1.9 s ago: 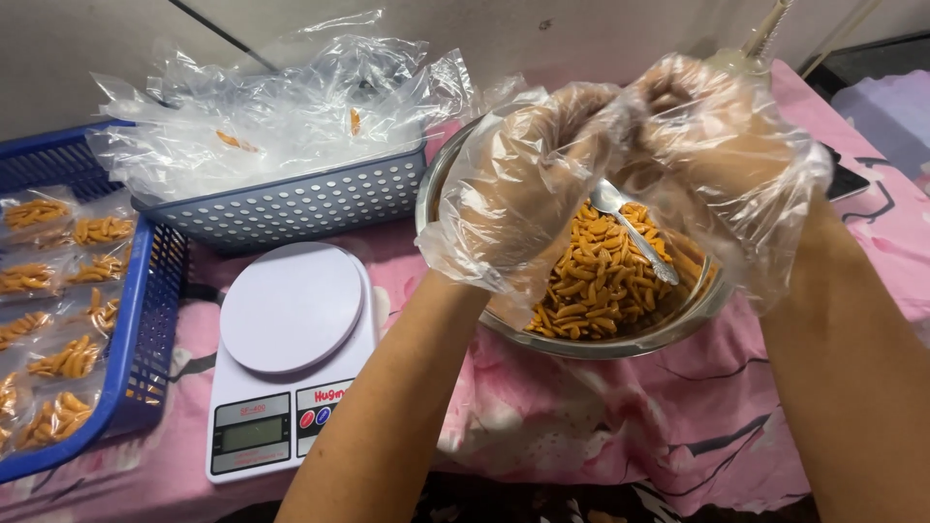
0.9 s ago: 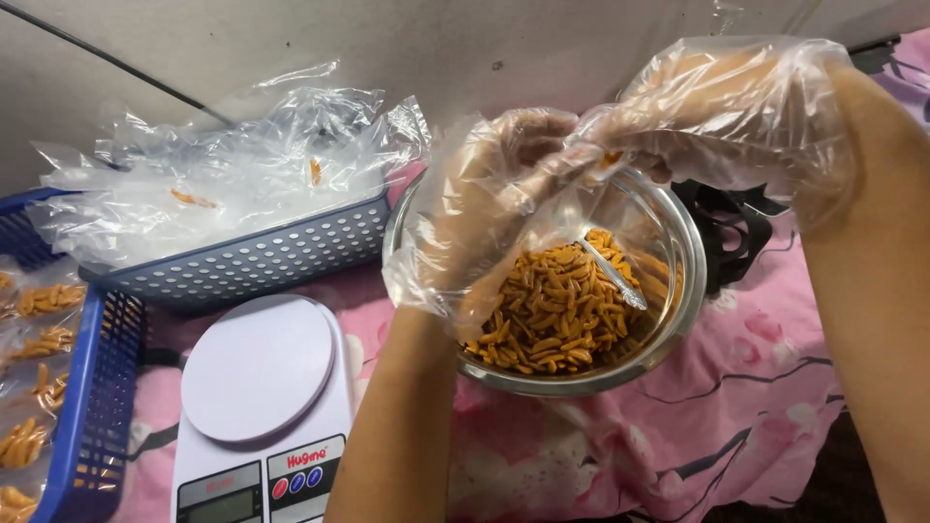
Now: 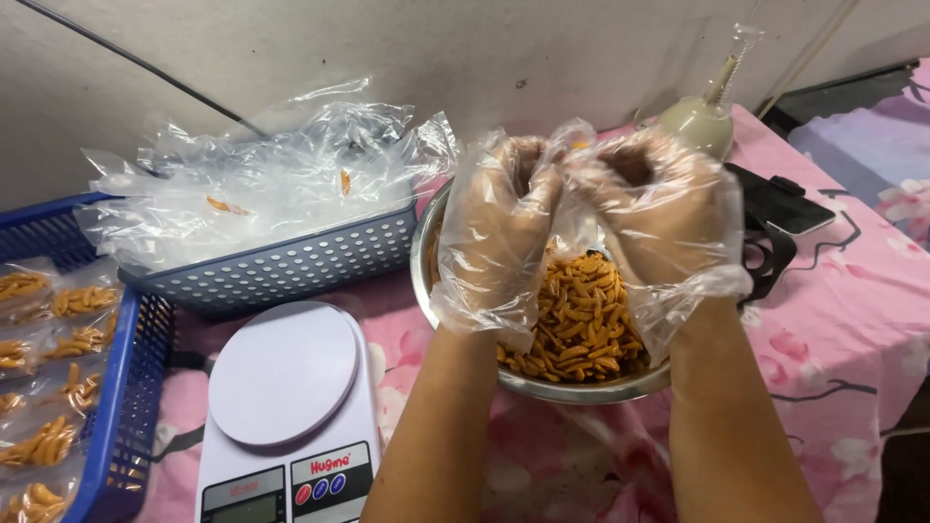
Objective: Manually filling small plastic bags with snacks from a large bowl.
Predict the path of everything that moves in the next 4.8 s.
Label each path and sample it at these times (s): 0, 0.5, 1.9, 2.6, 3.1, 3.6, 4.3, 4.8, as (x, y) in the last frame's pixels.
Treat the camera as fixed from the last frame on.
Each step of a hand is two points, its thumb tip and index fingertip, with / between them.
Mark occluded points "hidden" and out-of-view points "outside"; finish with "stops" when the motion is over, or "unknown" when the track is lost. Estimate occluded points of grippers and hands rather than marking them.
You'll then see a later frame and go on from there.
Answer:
small clear plastic bag with a few orange snacks: (574, 182) (575, 203) (565, 198) (572, 179) (618, 156) (597, 173) (565, 190) (568, 189)
left hand: (562, 160)/(564, 162) (584, 164)/(570, 151) (561, 158)/(572, 147) (543, 161)/(509, 138) (593, 183)/(582, 142) (564, 165)/(574, 156) (552, 152)/(562, 157) (551, 154)/(569, 168)
right hand: (603, 177)/(593, 164) (594, 192)/(616, 172) (577, 176)/(591, 168) (571, 186)/(581, 168) (669, 206)/(686, 133) (654, 177)/(636, 161) (649, 175)/(624, 187) (662, 177)/(640, 161)

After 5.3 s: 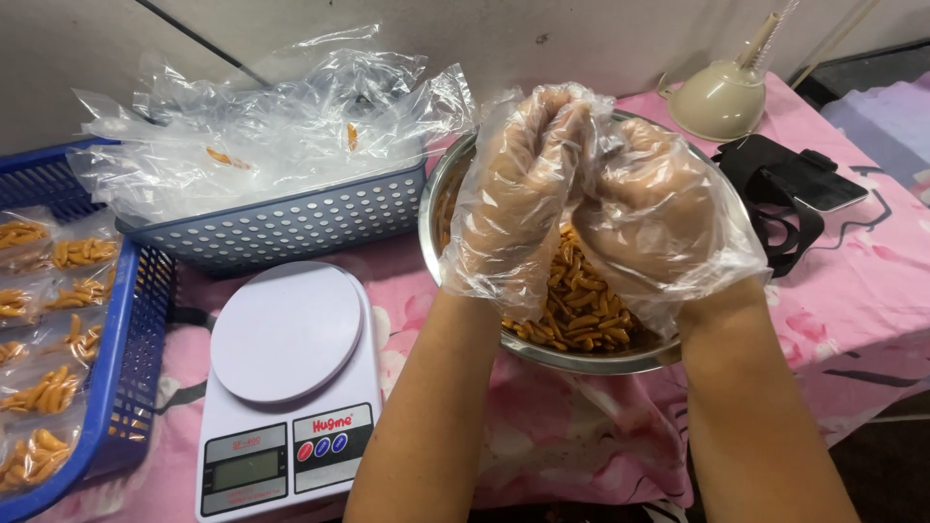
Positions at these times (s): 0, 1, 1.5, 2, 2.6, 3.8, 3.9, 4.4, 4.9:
small clear plastic bag with a few orange snacks: (596, 148) (589, 151) (604, 156) (595, 153) (591, 157) (585, 154) (587, 149) (593, 145) (647, 113)
left hand: (584, 117)/(596, 117) (566, 123)/(559, 103) (570, 137)/(571, 109) (574, 129)/(587, 109) (541, 136)/(572, 119) (553, 102)/(560, 103) (564, 104)/(577, 111) (568, 115)/(583, 120) (625, 151)/(613, 88)
right hand: (689, 161)/(661, 141) (632, 168)/(611, 140) (616, 172)/(607, 138) (690, 170)/(653, 134) (600, 184)/(599, 178) (608, 176)/(600, 161) (610, 176)/(603, 161) (665, 179)/(658, 159) (715, 242)/(710, 229)

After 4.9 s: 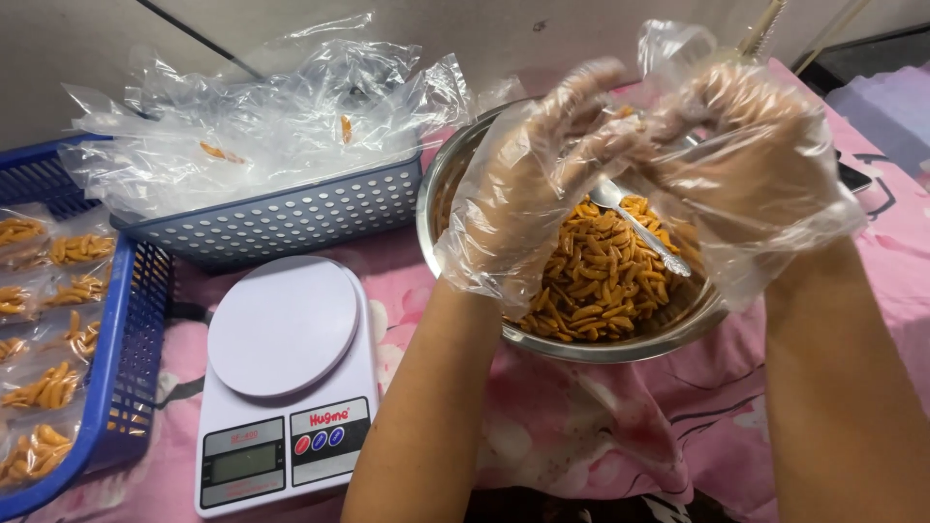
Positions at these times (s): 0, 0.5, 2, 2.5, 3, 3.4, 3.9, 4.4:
small clear plastic bag with a few orange snacks: (647, 102) (638, 110) (672, 91) (636, 92) (675, 65) (680, 97) (670, 48) (678, 52)
left hand: (621, 142)/(609, 76) (610, 127)/(609, 103) (643, 59)/(641, 65) (602, 44)/(618, 61) (655, 62)/(670, 69) (669, 57)/(686, 82) (662, 101)/(658, 92) (655, 78)/(657, 55)
right hand: (716, 234)/(711, 221) (768, 257)/(760, 244) (672, 125)/(663, 94) (692, 144)/(665, 167) (724, 158)/(680, 139) (656, 165)/(655, 156) (658, 109)/(637, 101) (651, 118)/(630, 125)

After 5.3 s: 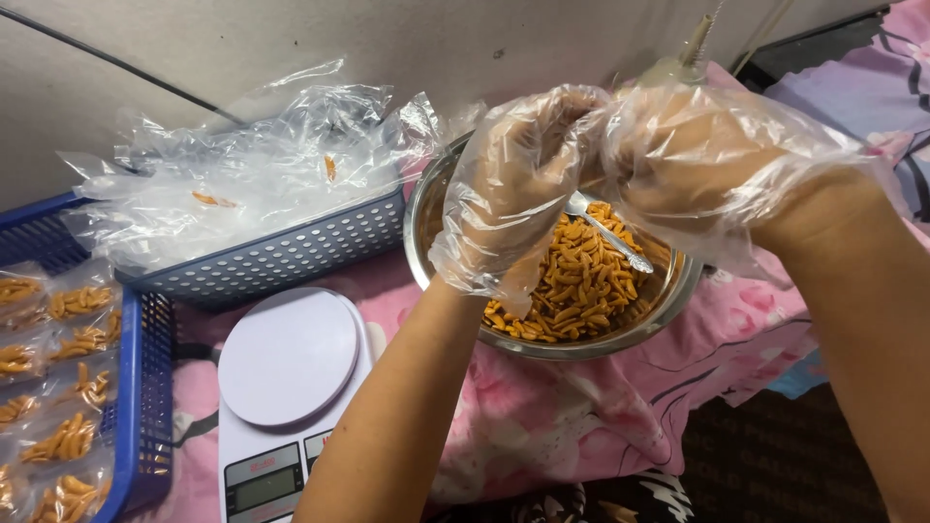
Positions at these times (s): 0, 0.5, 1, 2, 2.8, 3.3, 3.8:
small clear plastic bag with a few orange snacks: (607, 142) (608, 118) (615, 117) (565, 72) (516, 79) (600, 16) (664, 16)
left hand: (596, 133)/(610, 106) (574, 130)/(582, 126) (582, 129)/(565, 86) (557, 49)/(574, 38) (498, 81)/(530, 48) (466, 70)/(477, 19) (575, 153)/(573, 120)
right hand: (597, 178)/(578, 164) (630, 148)/(613, 135) (659, 129)/(666, 140) (762, 67)/(762, 2) (540, 162)/(532, 121) (560, 96)/(568, 84) (633, 89)/(631, 88)

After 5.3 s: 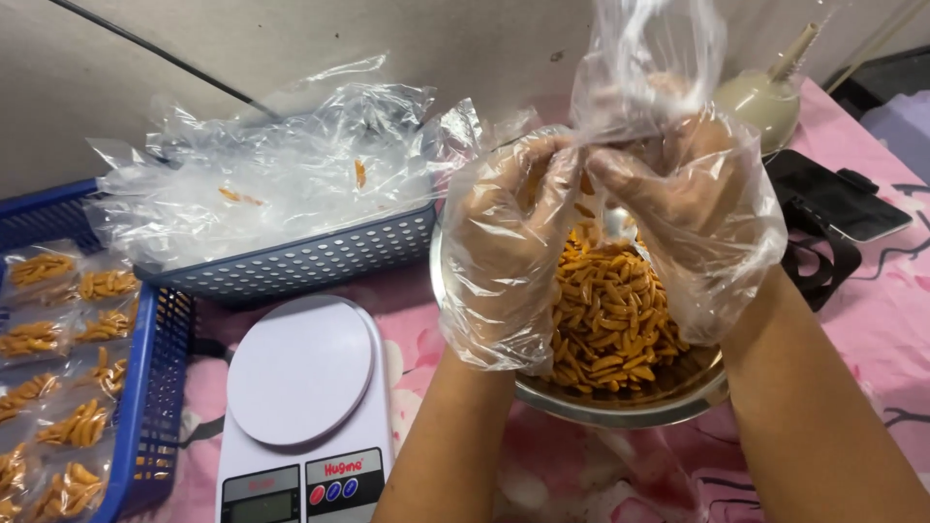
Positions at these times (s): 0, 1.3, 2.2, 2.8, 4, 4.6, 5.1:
small clear plastic bag with a few orange snacks: (618, 123) (580, 140) (635, 131) (634, 122) (652, 116) (651, 116) (637, 118)
left hand: (576, 154)/(578, 147) (559, 164)/(557, 136) (608, 178)/(601, 170) (553, 189)/(581, 155) (594, 176)/(594, 174) (585, 178)/(587, 157) (599, 177)/(600, 167)
right hand: (581, 156)/(595, 143) (583, 169)/(593, 160) (663, 137)/(660, 132) (730, 98)/(680, 100) (700, 68)/(692, 82) (708, 64)/(697, 75) (691, 74)/(674, 82)

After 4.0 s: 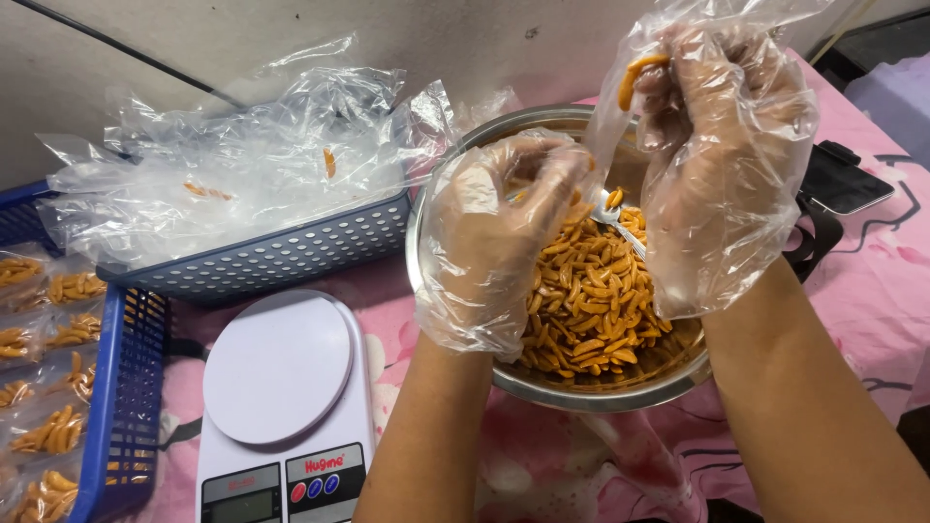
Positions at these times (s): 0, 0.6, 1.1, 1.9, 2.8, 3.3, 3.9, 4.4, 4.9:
small clear plastic bag with a few orange snacks: (628, 90) (627, 89) (612, 93) (590, 111) (583, 117) (578, 107) (601, 111) (589, 134) (566, 180)
left hand: (570, 156)/(571, 155) (562, 159)/(564, 137) (575, 157)/(576, 146) (553, 148)/(545, 140) (533, 145)/(529, 117) (530, 148)/(528, 120) (569, 99)/(562, 99) (618, 113)/(600, 123) (565, 140)/(577, 123)
right hand: (675, 35)/(668, 51) (683, 30)/(673, 43) (666, 42)/(650, 52) (561, 154)/(569, 146) (556, 148)/(602, 150) (612, 132)/(589, 93) (560, 150)/(586, 96) (575, 114)/(598, 129) (605, 141)/(628, 150)

